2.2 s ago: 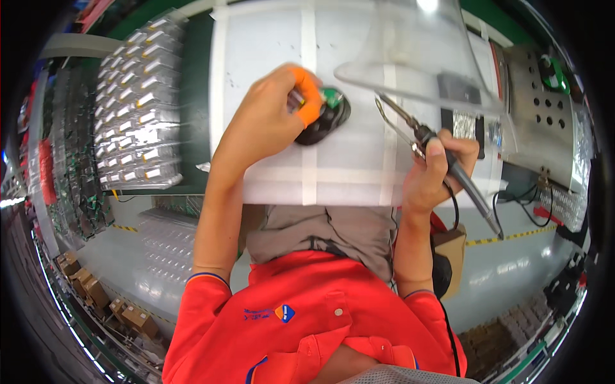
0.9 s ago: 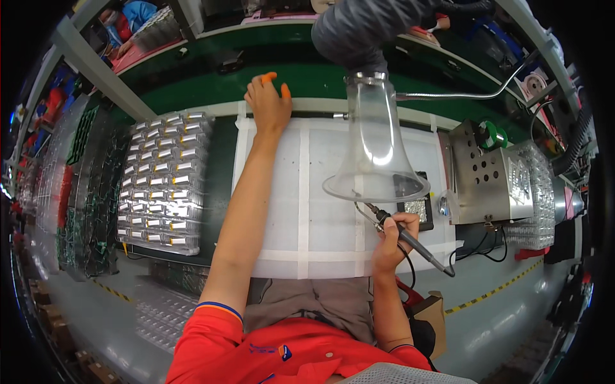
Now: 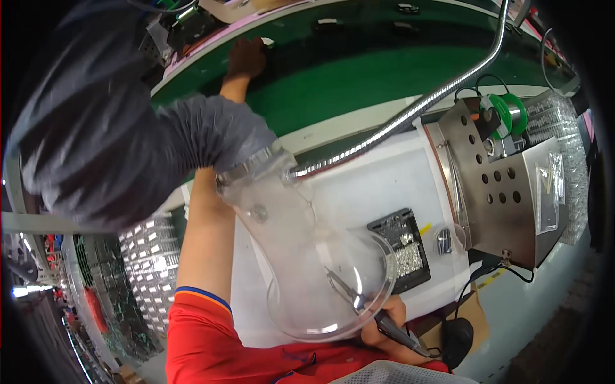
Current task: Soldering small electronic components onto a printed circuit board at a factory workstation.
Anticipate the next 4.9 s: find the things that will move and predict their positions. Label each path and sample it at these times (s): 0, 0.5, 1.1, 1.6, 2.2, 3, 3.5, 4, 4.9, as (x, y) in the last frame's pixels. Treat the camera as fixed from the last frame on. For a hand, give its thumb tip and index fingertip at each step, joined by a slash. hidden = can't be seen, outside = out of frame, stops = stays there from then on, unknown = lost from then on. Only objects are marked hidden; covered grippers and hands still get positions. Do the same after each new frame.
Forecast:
soldering iron: (377, 317) (381, 300) (397, 289) (394, 295) (343, 304) (342, 306) (366, 315) (361, 317) (367, 317)
black housing with circuit board: (263, 45) (201, 185) (296, 301) stops
small silver battery with yellow tape: hidden hidden hidden (159, 325) (307, 320) (309, 329) (286, 293) stops
left hand: (263, 55)/(261, 42) (211, 190)/(197, 189) (217, 317)/(195, 305) (169, 314)/(160, 315) (319, 327)/(314, 312) (310, 321)/(312, 315) (294, 286)/(289, 284) (296, 290)/(289, 285) (293, 292)/(290, 288)
right hand: (359, 318)/(370, 308) (372, 294)/(379, 288) (389, 281)/(394, 276) (387, 288)/(392, 283) (323, 313)/(328, 294) (323, 314)/(328, 298) (354, 307)/(366, 306) (349, 311)/(361, 309) (358, 310)/(369, 310)

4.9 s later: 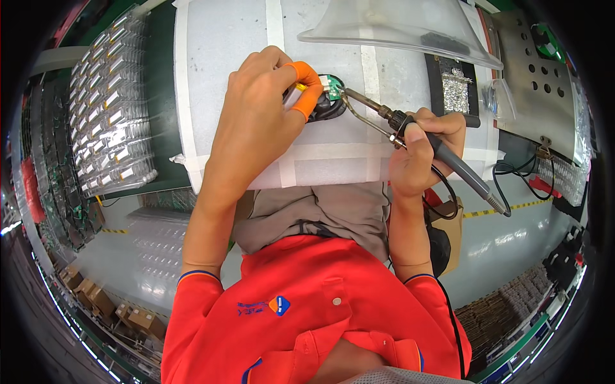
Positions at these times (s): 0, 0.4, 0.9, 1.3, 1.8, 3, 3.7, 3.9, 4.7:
soldering iron: (423, 137) (421, 134) (420, 134) (420, 135) (424, 136) (417, 136) (425, 132) (443, 129) (446, 133)
right hand: (413, 123)/(427, 127) (409, 120)/(422, 122) (405, 118)/(418, 122) (407, 118)/(420, 122) (408, 124)/(422, 125) (398, 121)/(414, 123) (419, 118)/(432, 121) (441, 119)/(451, 120) (442, 119)/(449, 122)

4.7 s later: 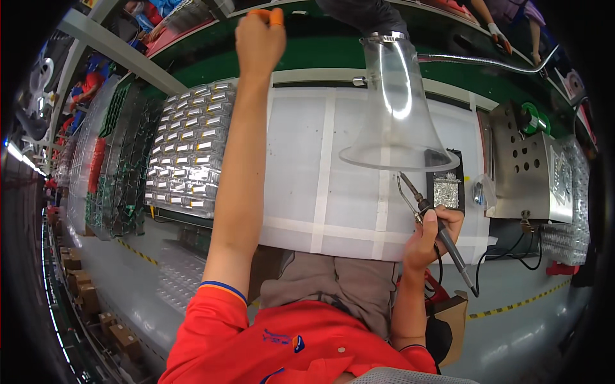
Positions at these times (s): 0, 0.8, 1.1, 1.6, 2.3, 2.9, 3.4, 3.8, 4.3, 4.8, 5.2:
soldering iron: (434, 223) (434, 230) (434, 226) (435, 226) (442, 222) (405, 217) (395, 212) (395, 211) (396, 209) (411, 216) (409, 218)
black housing with circuit board: hidden (350, 33) (294, 94) (347, 185) stops
small silver battery with yellow tape: hidden hidden hidden hidden (164, 161) (312, 198) (337, 219) (346, 223) (346, 215) (330, 178) (328, 180)
left hand: (284, 16)/(269, 17) (346, 38)/(343, 27) (293, 103)/(281, 90) (316, 204)/(316, 176) (169, 159)/(163, 149) (313, 196)/(324, 185) (337, 227)/(346, 207) (352, 228)/(354, 218) (354, 219)/(353, 210) (340, 178)/(342, 172) (343, 178)/(343, 171)
right hand: (431, 212)/(438, 215) (429, 219)/(436, 221) (426, 213)/(435, 214) (425, 211)/(434, 212) (439, 208)/(442, 210) (396, 214)/(404, 205) (366, 217)/(386, 194) (368, 218)/(386, 194) (368, 218)/(389, 193) (398, 204)/(409, 203) (396, 209)/(407, 209)

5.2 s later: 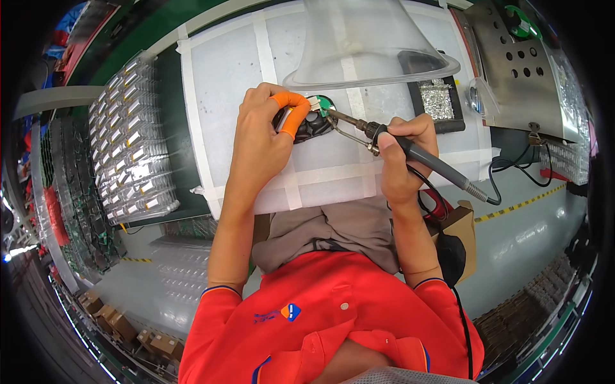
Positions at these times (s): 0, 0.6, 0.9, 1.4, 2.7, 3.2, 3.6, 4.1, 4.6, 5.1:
soldering iron: (401, 143) (400, 140) (397, 139) (407, 138) (406, 138) (416, 139) (417, 137) (419, 140) (408, 147) (420, 149)
black housing with circuit board: (309, 118) (309, 118) (309, 118) (309, 118) (309, 118) (297, 128) (211, 46) outside stops
small silver battery with yellow tape: (283, 118) (291, 118) (292, 119) hidden hidden (276, 120) (200, 54) hidden hidden hidden
left hand: (301, 110)/(299, 102) (304, 112)/(305, 105) (306, 110)/(303, 105) (305, 108)/(308, 99) (310, 105)/(307, 99) (290, 116)/(288, 115) (197, 45)/(198, 43) outside outside outside
right hand: (381, 134)/(396, 132) (381, 128)/(397, 127) (379, 129)/(394, 128) (390, 127)/(404, 127) (388, 127)/(402, 127) (405, 125)/(419, 125) (407, 125)/(420, 123) (407, 128)/(420, 125) (398, 140)/(412, 137) (398, 133)/(411, 130)

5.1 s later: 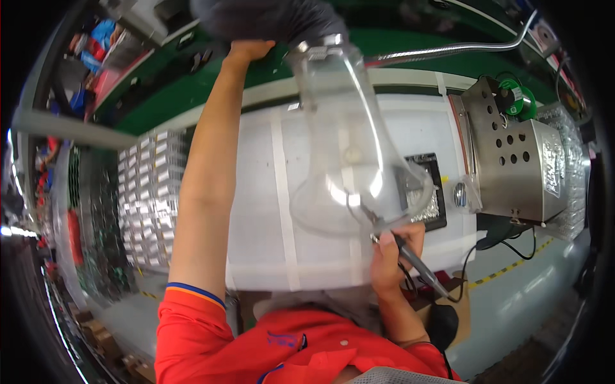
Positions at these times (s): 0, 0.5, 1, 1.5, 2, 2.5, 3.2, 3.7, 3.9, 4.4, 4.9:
soldering iron: (402, 248) (417, 234) (414, 229) (406, 234) (385, 244) (362, 237) (373, 242) (393, 241) (391, 240) (388, 240) (396, 242)
small silver battery with yellow tape: hidden hidden (146, 236) (146, 239) (226, 247) (305, 246) (297, 237) (303, 217) stops
left hand: (270, 44)/(257, 32) (307, 240)/(294, 213) (155, 226)/(140, 229) (152, 238)/(145, 228) (234, 248)/(223, 236) (313, 250)/(315, 232) (311, 236)/(308, 232) (314, 209)/(312, 205) stops
right hand: (384, 234)/(396, 231) (411, 221)/(417, 220) (408, 218)/(414, 218) (398, 225)/(409, 221) (374, 238)/(382, 230) (335, 245)/(346, 220) (352, 240)/(363, 226) (377, 231)/(391, 231) (375, 230)/(388, 231) (371, 231)/(385, 231) (378, 230)/(393, 230)

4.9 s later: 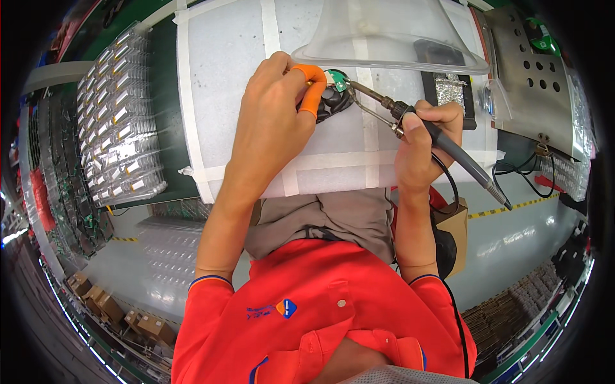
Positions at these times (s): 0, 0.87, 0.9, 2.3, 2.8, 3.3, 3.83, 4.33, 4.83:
soldering iron: (430, 131) (422, 123) (422, 122) (434, 137) (428, 134) (441, 126) (443, 118) stops
left hand: (315, 90)/(314, 83) (312, 88)/(313, 81) (312, 88)/(313, 81) outside outside outside outside outside outside
right hand: (407, 112)/(425, 115) (397, 107)/(414, 109) (398, 107)/(415, 109) (412, 118)/(429, 119) (408, 120)/(425, 119) (431, 111)/(437, 114) (448, 104)/(446, 109) stops

